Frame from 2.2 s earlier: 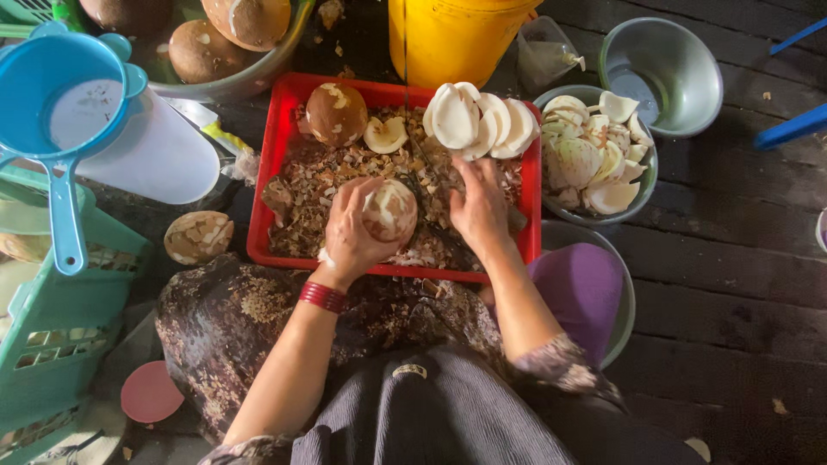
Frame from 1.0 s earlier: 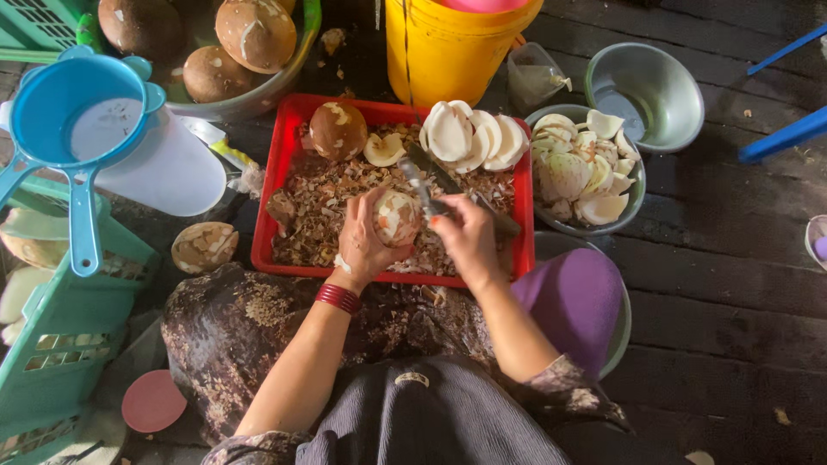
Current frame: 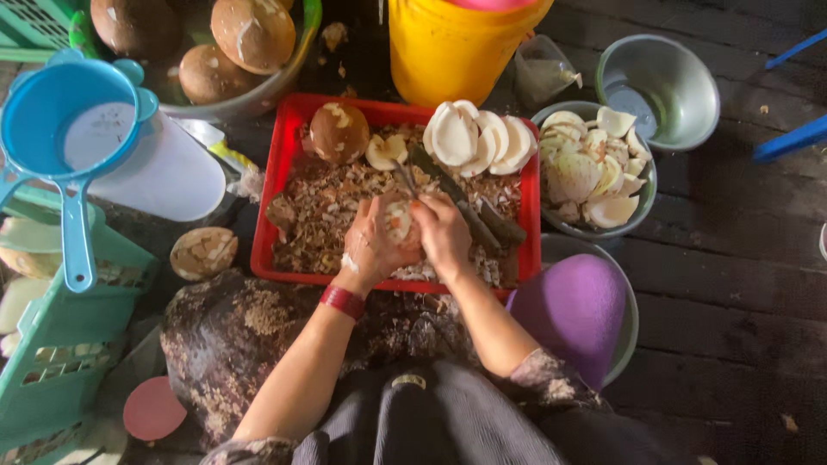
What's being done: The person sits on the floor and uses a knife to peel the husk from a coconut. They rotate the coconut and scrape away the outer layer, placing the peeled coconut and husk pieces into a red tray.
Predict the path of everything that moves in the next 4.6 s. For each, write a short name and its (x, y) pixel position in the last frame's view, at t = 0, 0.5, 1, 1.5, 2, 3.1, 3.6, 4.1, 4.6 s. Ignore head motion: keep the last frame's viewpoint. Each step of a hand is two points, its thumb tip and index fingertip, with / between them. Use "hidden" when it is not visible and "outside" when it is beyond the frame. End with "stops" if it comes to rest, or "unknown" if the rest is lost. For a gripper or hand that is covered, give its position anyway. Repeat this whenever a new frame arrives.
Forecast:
slim metal peeling knife: (410, 186) (394, 200) (413, 187) (419, 193) (420, 198) (421, 191) (424, 189) (427, 186) (412, 195)
left hand: (418, 248)/(393, 196) (414, 229)/(392, 196) (418, 250)/(396, 194) (413, 251)/(400, 194) (415, 255)/(400, 198) (423, 255)/(392, 197) (414, 250)/(388, 197) (407, 249)/(394, 189) (413, 234)/(389, 190)
right hand: (410, 212)/(406, 213) (414, 209)/(417, 202) (422, 207)/(415, 215) (428, 213)/(417, 212) (431, 214)/(424, 220) (425, 208)/(415, 212) (412, 207)/(406, 214) (434, 200)/(418, 201) (412, 213)/(408, 213)

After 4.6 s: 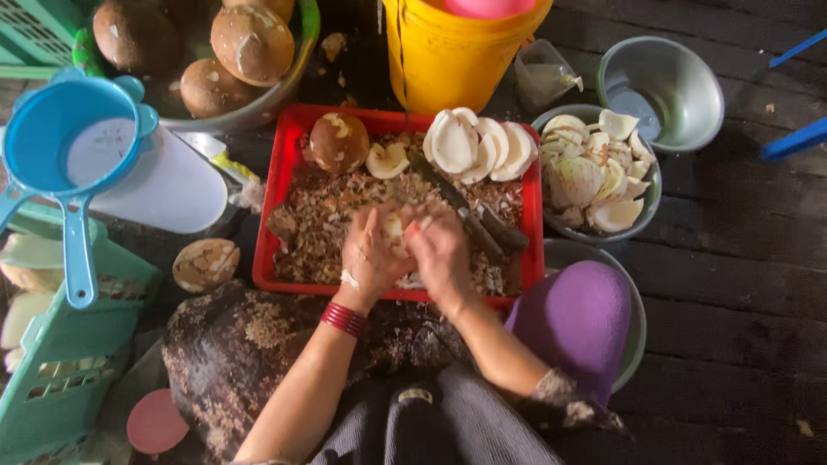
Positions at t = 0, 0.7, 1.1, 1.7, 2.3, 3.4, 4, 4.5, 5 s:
slim metal peeling knife: (415, 207) (393, 221) (413, 192) (380, 211) hidden (380, 213) (431, 192) (388, 231) (432, 189)
left hand: (417, 247)/(392, 203) (416, 241)/(390, 208) (416, 251)/(396, 210) (419, 244)/(400, 207) (414, 251)/(397, 212) (417, 243)/(405, 216) (416, 264)/(395, 205) (419, 240)/(391, 199) (408, 261)/(403, 210)
right hand: (416, 226)/(411, 225) (413, 223)/(413, 220) (420, 215)/(420, 227) (405, 227)/(408, 225) (420, 216)/(415, 221) (400, 229)/(402, 224) (428, 209)/(421, 208) (405, 233)/(409, 224) (430, 204)/(422, 211)

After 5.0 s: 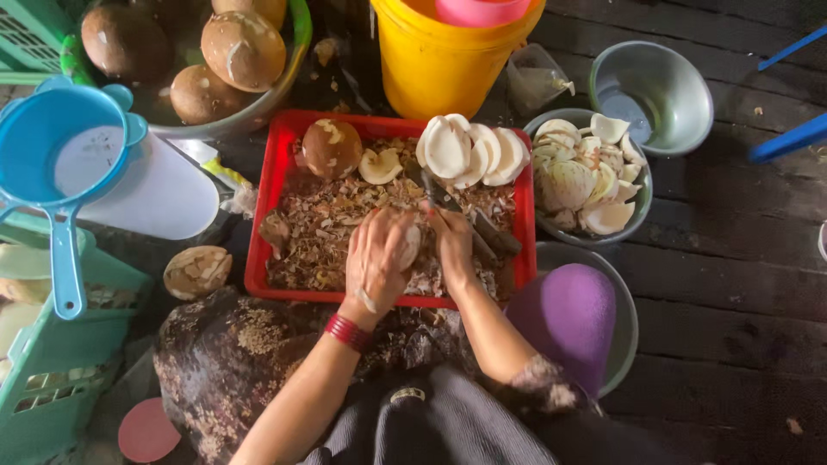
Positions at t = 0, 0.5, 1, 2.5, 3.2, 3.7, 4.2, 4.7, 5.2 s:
slim metal peeling knife: (429, 191) (395, 209) (407, 200) (424, 201) (425, 201) (425, 265) stops
left hand: (405, 262)/(400, 212) (418, 248)/(388, 202) (415, 251)/(390, 209) (409, 263)/(383, 213) (421, 267)/(395, 218) (418, 263)/(393, 218) (419, 271)/(392, 219) (413, 264)/(388, 214) (416, 265)/(388, 211)
right hand: (426, 205)/(419, 212) (414, 228)/(410, 220) (411, 215)/(417, 237) (428, 218)/(415, 216) (419, 223)/(425, 204) (447, 168)/(460, 128) (457, 166)/(450, 135) (476, 129)/(495, 97) (470, 165)/(497, 125)

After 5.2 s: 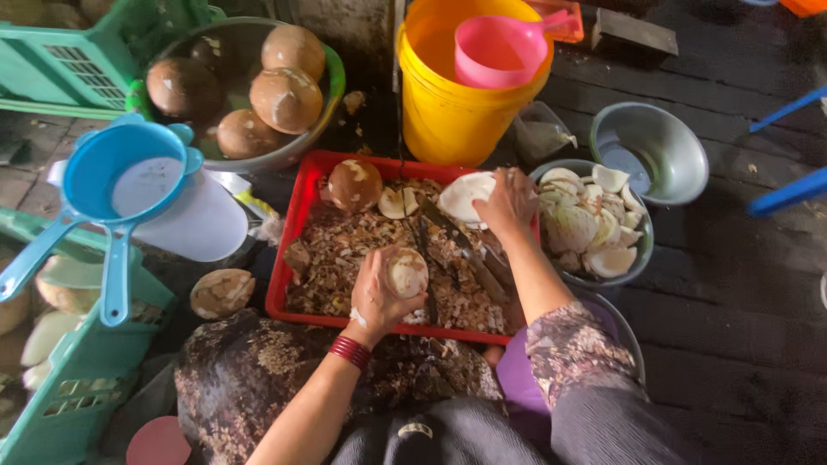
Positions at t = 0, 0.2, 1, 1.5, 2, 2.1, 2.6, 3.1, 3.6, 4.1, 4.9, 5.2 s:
stack of white coconut pieces: (481, 200) (480, 199) (480, 203) (481, 200) (482, 198) (483, 202) (483, 203) (483, 210) stops
right hand: (474, 202)/(499, 166) (474, 209)/(493, 169) (486, 193)/(515, 163) (417, 268)/(415, 254) (507, 210)/(515, 194) (493, 199)/(523, 170) (474, 207)/(488, 176) (478, 216)/(501, 187) (487, 218)/(501, 192) (488, 213)/(501, 200) (457, 275)/(456, 259) (491, 253)/(490, 247)

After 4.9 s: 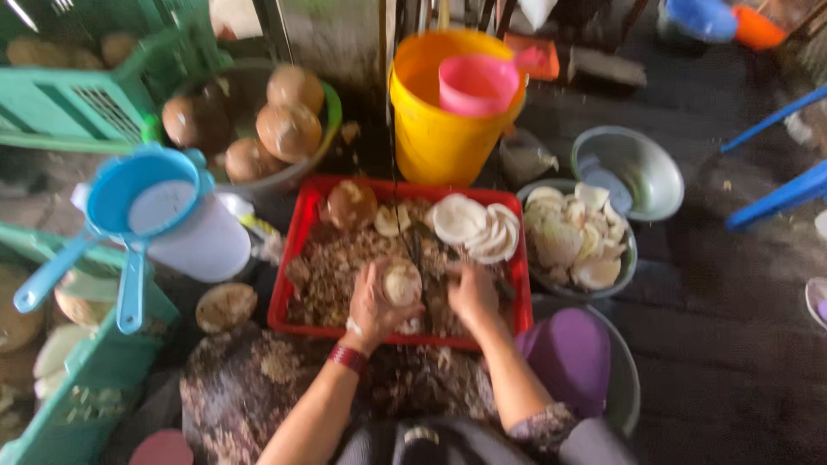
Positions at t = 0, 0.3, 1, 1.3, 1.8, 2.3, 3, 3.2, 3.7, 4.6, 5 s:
broad dark-bladed knife: (439, 256) (439, 256) (445, 241) (439, 247) (420, 255) (416, 256) (400, 275) (419, 257) (458, 288) stops
left hand: (420, 310)/(392, 257) (414, 307)/(383, 254) (412, 302)/(383, 253) (414, 304)/(382, 247) (413, 290)/(380, 248) (415, 303)/(382, 243) (412, 294)/(388, 248) (410, 295)/(388, 248) (422, 280)/(384, 227) (448, 212)/(442, 208) (465, 210)/(452, 204)
right hand: (450, 282)/(449, 267) (482, 260)/(482, 255) (464, 268)/(461, 244) (446, 263)/(453, 262) (428, 267)/(425, 255) (422, 274)/(426, 247) (404, 285)/(417, 248) (413, 266)/(422, 239) (463, 225)/(494, 191) (490, 226)/(505, 222) (497, 222)/(504, 223)

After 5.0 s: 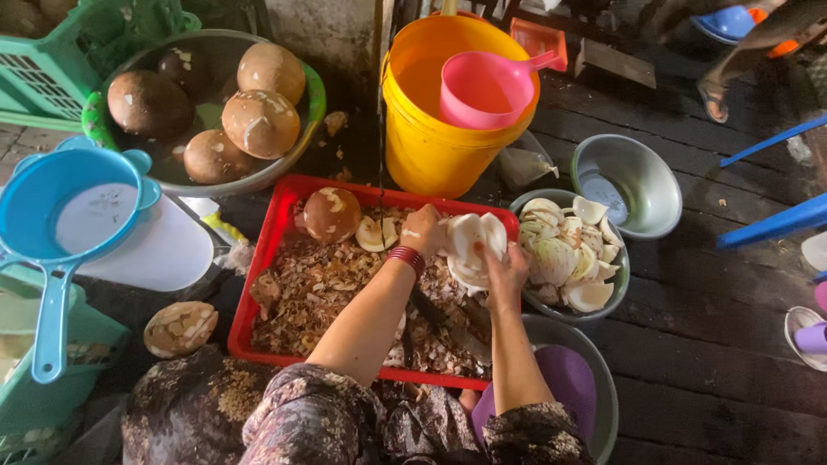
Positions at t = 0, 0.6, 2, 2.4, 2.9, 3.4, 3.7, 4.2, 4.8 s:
stack of white coconut pieces: (473, 248) (462, 261) (529, 266) (650, 239) (682, 230) (675, 190) (684, 168) hidden hidden
left hand: (450, 229)/(436, 220) (446, 234)/(453, 207) (401, 313)/(396, 259) (331, 321)/(329, 289) (341, 318)/(334, 290) (338, 322)/(327, 294) (338, 322)/(329, 293) (346, 311)/(337, 285) (380, 343)/(360, 276)
right hand: (483, 246)/(490, 246) (470, 258)/(464, 232) (577, 250)/(525, 225) (699, 247)/(656, 210) (722, 234)/(693, 185) (709, 181)/(668, 151) (710, 162)/(684, 148) (441, 298)/(433, 290) (420, 315)/(418, 291)

